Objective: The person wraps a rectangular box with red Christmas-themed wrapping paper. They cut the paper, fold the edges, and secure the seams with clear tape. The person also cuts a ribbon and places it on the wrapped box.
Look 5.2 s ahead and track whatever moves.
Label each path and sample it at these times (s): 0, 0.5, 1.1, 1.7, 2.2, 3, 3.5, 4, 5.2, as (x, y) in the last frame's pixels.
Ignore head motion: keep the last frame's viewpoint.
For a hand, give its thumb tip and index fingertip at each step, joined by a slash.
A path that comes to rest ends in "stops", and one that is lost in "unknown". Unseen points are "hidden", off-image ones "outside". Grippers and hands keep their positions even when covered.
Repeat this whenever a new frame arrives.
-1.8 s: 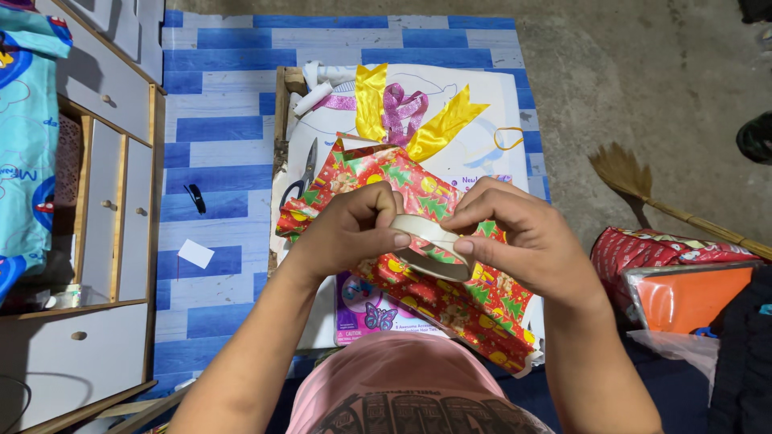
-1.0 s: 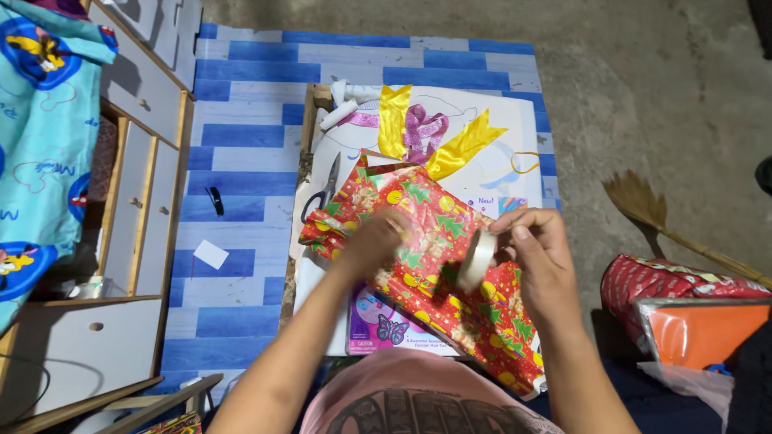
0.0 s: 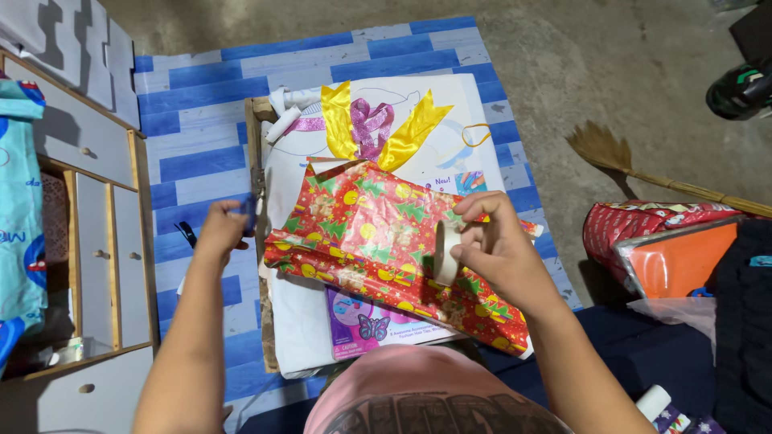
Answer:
roll of clear tape: (446, 253) (421, 254) (418, 257) (420, 249) (400, 221) (419, 244) (408, 248) (403, 256) (412, 269)
dark-handled scissors: (256, 199) (326, 259) (338, 261) (327, 231) (361, 226) (395, 250) (380, 245) (353, 249) (333, 268)
left hand: (256, 215)/(242, 206) (314, 274)/(323, 227) (325, 275)/(338, 230) (324, 249)/(322, 220) (411, 252)/(384, 211) (427, 277)/(410, 234) (415, 264)/(400, 243) (380, 277)/(363, 252) (327, 279)/(342, 245)
right hand: (456, 251)/(471, 220) (427, 254)/(436, 211) (420, 256)/(428, 214) (425, 247)/(436, 204) (419, 232)/(444, 158) (422, 205)/(439, 159) (414, 233)/(447, 156) (414, 235)/(449, 152) (417, 256)/(429, 166)

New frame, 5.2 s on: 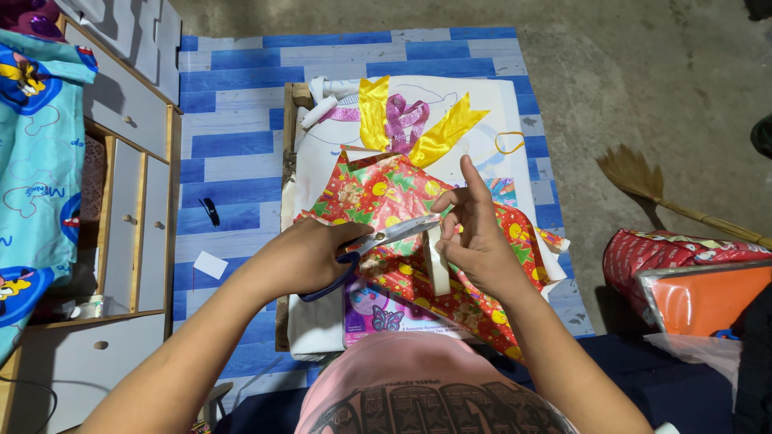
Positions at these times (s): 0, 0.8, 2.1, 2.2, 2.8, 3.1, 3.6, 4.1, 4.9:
roll of clear tape: (435, 262) (467, 192) (483, 165) stops
dark-handled scissors: (368, 245) (305, 164) (319, 171) (322, 171) (345, 167) stops
box in red Christmas wrapping paper: (416, 242) (416, 242) (416, 242) (416, 242) (434, 246) (424, 260) (391, 268) (383, 244) (426, 205)
left hand: (351, 260)/(369, 230) (303, 185)/(289, 168) (303, 174)/(295, 158) (332, 143)/(334, 128) (451, 228)/(449, 200) (451, 242)/(445, 214) (389, 216)/(370, 220) (395, 206)/(373, 201) (476, 207)/(470, 202)
right hand: (442, 250)/(466, 162) (478, 164)/(460, 111) (564, 232)/(608, 159) (568, 240)/(616, 168) (617, 258)/(689, 194) (606, 222)/(666, 170) (517, 203)/(528, 163) (476, 203)/(493, 159) (497, 216)/(534, 170)

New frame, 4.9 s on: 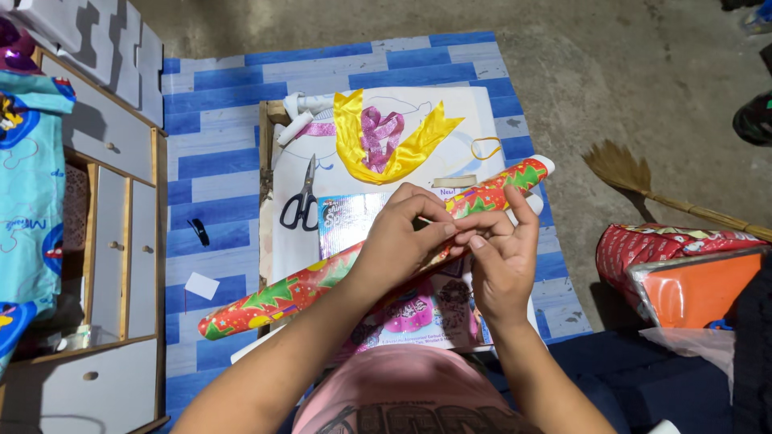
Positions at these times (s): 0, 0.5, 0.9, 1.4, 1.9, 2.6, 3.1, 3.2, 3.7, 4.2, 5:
box in red Christmas wrapping paper: (380, 253) (459, 256) (506, 268) (513, 304) (534, 307) (518, 317) (529, 308) (529, 307) (529, 298) (534, 297) (526, 305)
left hand: (451, 230)/(447, 224) (437, 221)/(441, 216) (441, 227)/(439, 230) (425, 225)/(422, 226) (448, 244)/(441, 245) (459, 246)/(445, 244) (462, 240)/(445, 239) (463, 239)/(445, 240) (463, 238)/(450, 232) (447, 224)/(440, 216) (449, 236)/(443, 234)
right hand: (474, 238)/(509, 188) (490, 243)/(519, 185) (491, 244)/(536, 182) (479, 237)/(467, 199) (487, 223)/(481, 190) (469, 235)/(465, 195) (467, 235)/(466, 192) (468, 234)/(465, 192) (467, 229)/(464, 190) (466, 229)/(464, 189) (461, 234)/(462, 192)

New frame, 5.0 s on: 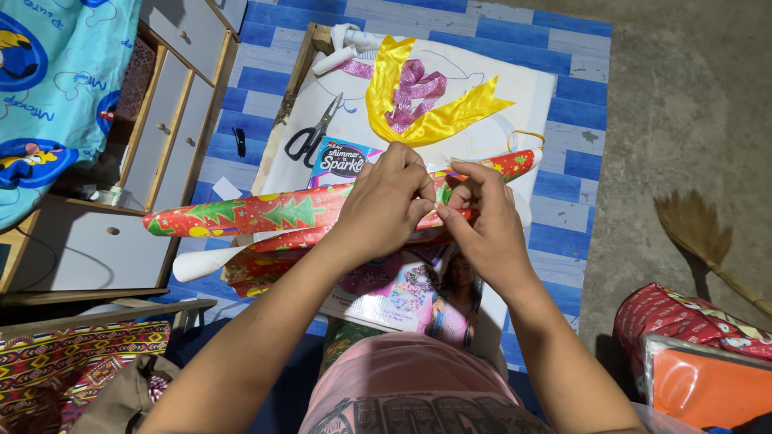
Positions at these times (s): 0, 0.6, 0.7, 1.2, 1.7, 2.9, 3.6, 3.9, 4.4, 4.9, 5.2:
left hand: (427, 206)/(422, 201) (431, 203)/(431, 193) (424, 197)/(432, 186) (432, 210)/(420, 208) (438, 209)/(426, 209) (448, 207)/(443, 195) (457, 193)/(449, 174) (434, 201)/(432, 186) (421, 193)/(416, 180) (307, 201)/(307, 194) (337, 212)/(327, 184)
right hand: (442, 211)/(458, 167) (442, 207)/(459, 162) (442, 207)/(459, 163) (443, 209)/(458, 163) (445, 210)/(459, 163) (451, 204)/(463, 158) (458, 199)/(466, 156) (451, 201)/(466, 155) (450, 198)/(466, 153) (410, 219)/(404, 178) (378, 223)/(360, 200)

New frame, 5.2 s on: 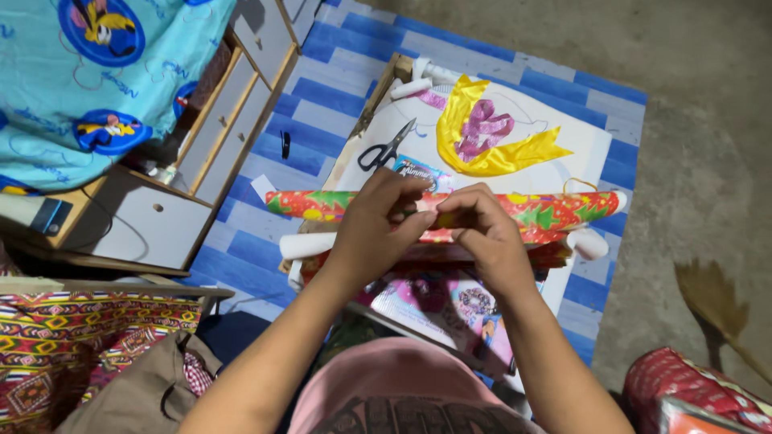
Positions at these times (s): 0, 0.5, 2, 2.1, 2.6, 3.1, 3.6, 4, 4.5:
left hand: (431, 216)/(425, 189) (398, 194)/(396, 192) (371, 231)/(376, 215) (373, 228)/(375, 215) (384, 215)/(380, 214) (402, 228)/(395, 221) (399, 225)/(404, 216) (402, 236)/(400, 215) (404, 230)/(402, 207)
right hand: (455, 234)/(443, 210) (459, 230)/(455, 205) (402, 237)/(411, 200) (400, 238)/(411, 201) (405, 231)/(417, 200) (409, 230)/(418, 199) (410, 226)/(416, 200) (403, 233)/(418, 199) (403, 232)/(414, 199)

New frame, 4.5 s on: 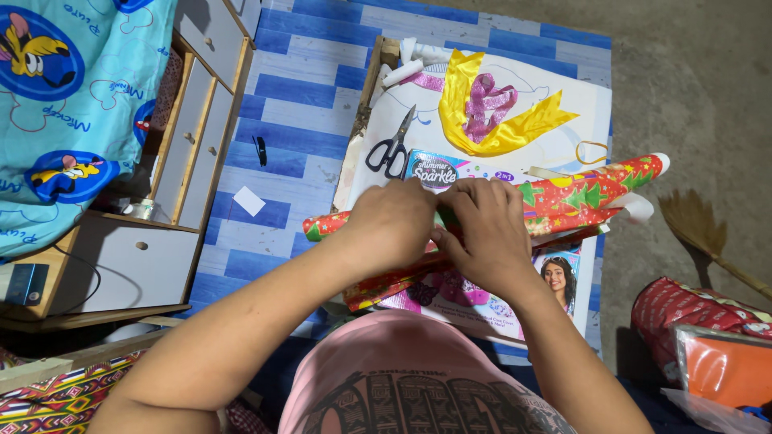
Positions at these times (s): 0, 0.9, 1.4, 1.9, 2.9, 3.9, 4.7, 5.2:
box in red Christmas wrapping paper: (470, 224) (472, 218) (465, 219) (526, 205) (565, 185) (557, 210) (608, 237) (646, 212)
left hand: (432, 233)/(424, 208) (441, 257)/(446, 208) (451, 235)/(462, 168) (434, 224)/(442, 165) (470, 176)/(471, 115) (479, 182)/(459, 105) (529, 279)/(513, 166) (546, 280)/(540, 171)
right hand: (433, 236)/(440, 199) (455, 218)/(462, 192) (527, 309)/(539, 279) (668, 225)/(688, 185) (635, 252)/(697, 195) (654, 233)/(689, 162) (685, 172)/(689, 113) (761, 124)/outside

